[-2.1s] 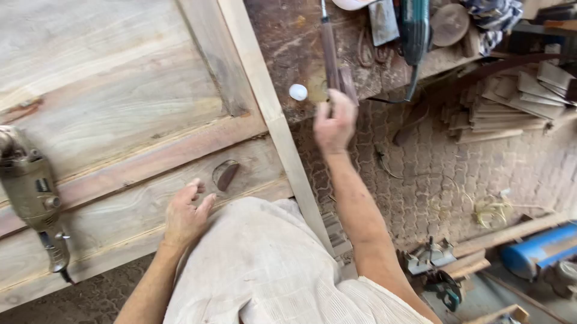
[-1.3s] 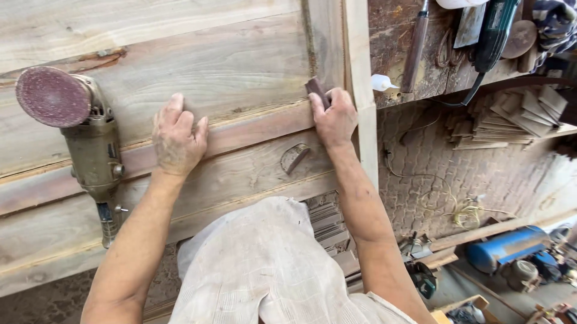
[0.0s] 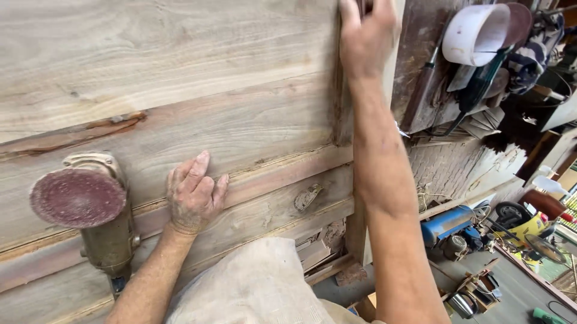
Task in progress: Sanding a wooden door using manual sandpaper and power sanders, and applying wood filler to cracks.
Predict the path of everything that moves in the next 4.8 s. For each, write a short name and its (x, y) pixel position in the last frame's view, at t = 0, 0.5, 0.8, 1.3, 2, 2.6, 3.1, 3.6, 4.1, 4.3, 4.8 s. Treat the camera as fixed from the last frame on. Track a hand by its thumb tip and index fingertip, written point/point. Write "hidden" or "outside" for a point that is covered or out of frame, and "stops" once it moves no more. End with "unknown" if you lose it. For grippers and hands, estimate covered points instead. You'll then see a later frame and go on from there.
folded maroon sandpaper: (363, 7) (346, 46) outside (351, 60) (341, 123) (337, 118) (342, 58) (337, 92) (349, 90) (341, 146) outside
left hand: (224, 173)/(210, 188) (219, 173)/(203, 186) (219, 174)/(205, 186) (224, 175)/(206, 187) (227, 180)/(207, 188) (220, 175)/(204, 185) (219, 174)/(203, 185) (214, 174)/(200, 185) (217, 172)/(205, 185) (219, 175)/(205, 189) (217, 185)/(206, 199)
right hand: outside (329, 44)/(340, 46) outside (342, 67)/(347, 54) (330, 117)/(342, 122) (330, 112)/(338, 119) (330, 50)/(336, 58) (330, 85)/(339, 94) (341, 88)/(341, 87) (337, 141)/(340, 148) outside

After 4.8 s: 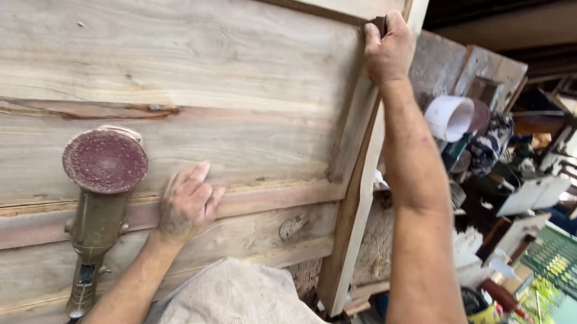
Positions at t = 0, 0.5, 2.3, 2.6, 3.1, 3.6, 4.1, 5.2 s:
folded maroon sandpaper: (380, 26) (364, 12) hidden outside outside outside outside outside
left hand: (221, 188)/(207, 198) (208, 189)/(189, 202) outside outside outside outside outside outside
right hand: (371, 26)/(381, 33) (353, 22)/(379, 5) unknown

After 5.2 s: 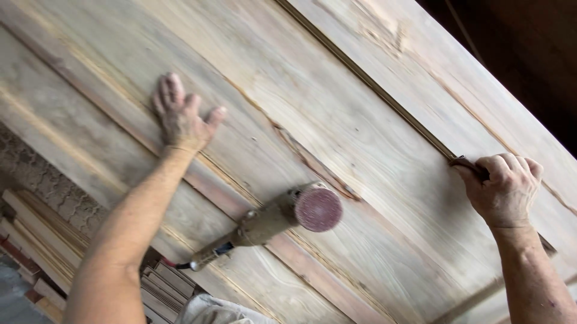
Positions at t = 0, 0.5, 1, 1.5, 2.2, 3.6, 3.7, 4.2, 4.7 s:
folded maroon sandpaper: (471, 167) (320, 9) (301, 0) outside outside outside outside outside outside
left hand: (222, 106)/(196, 106) (183, 111)/(180, 102) outside outside outside unknown
right hand: (453, 167)/(477, 169) (312, 16)/(331, 13) (326, 19)/(334, 17) outside outside outside outside outside outside

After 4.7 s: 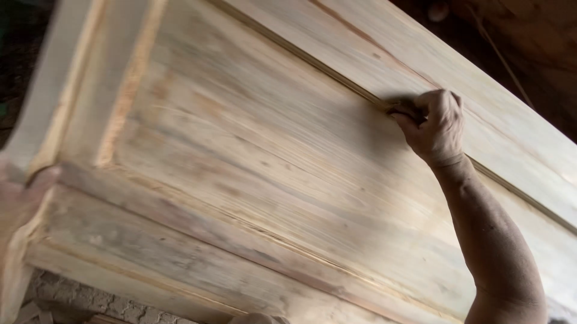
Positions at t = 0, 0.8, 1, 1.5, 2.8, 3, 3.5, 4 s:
folded maroon sandpaper: (407, 111) (187, 15) (176, 21) (124, 127) (139, 188) (143, 191) (267, 251) (197, 217)
left hand: (57, 171)/(33, 162) (57, 170)/(20, 169) (59, 171)/(20, 167) (50, 174)/(12, 165) (48, 166)/(13, 163) (48, 170)/(16, 159) (50, 166)/(15, 163) (27, 166)/(40, 169)
right hand: (390, 112)/(416, 107) outside/(188, 1) outside/(182, 12) (110, 108)/(130, 127) (144, 190)/(146, 180) (160, 198)/(147, 183) (259, 250)/(254, 238) (188, 224)/(184, 207)

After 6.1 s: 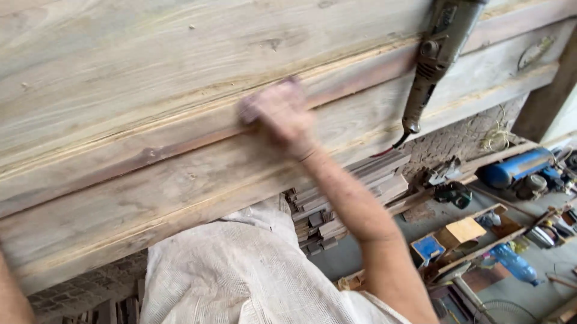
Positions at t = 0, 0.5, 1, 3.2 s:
folded maroon sandpaper: (266, 101) (316, 80) (220, 222) (13, 238)
right hand: (262, 97)/(259, 91) (300, 81)/(294, 75) (208, 222)/(201, 216) (2, 238)/(5, 234)

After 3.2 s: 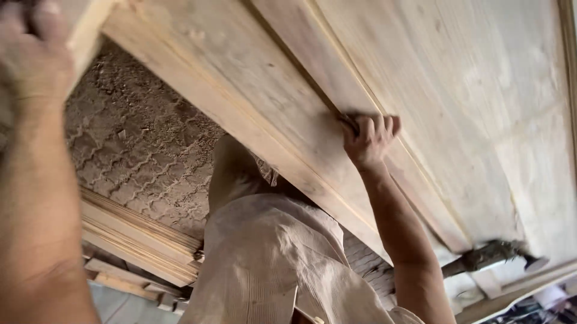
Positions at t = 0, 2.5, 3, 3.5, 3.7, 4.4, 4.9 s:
folded maroon sandpaper: (350, 121) (309, 81) (304, 64) (436, 256) (397, 244) (359, 173) (365, 163)
right hand: (340, 112)/(353, 116) (295, 77)/(316, 81) (295, 66)/(314, 64) (436, 248)/(434, 256) (401, 238)/(400, 239) (370, 245)/(371, 244) (365, 234)/(363, 247)

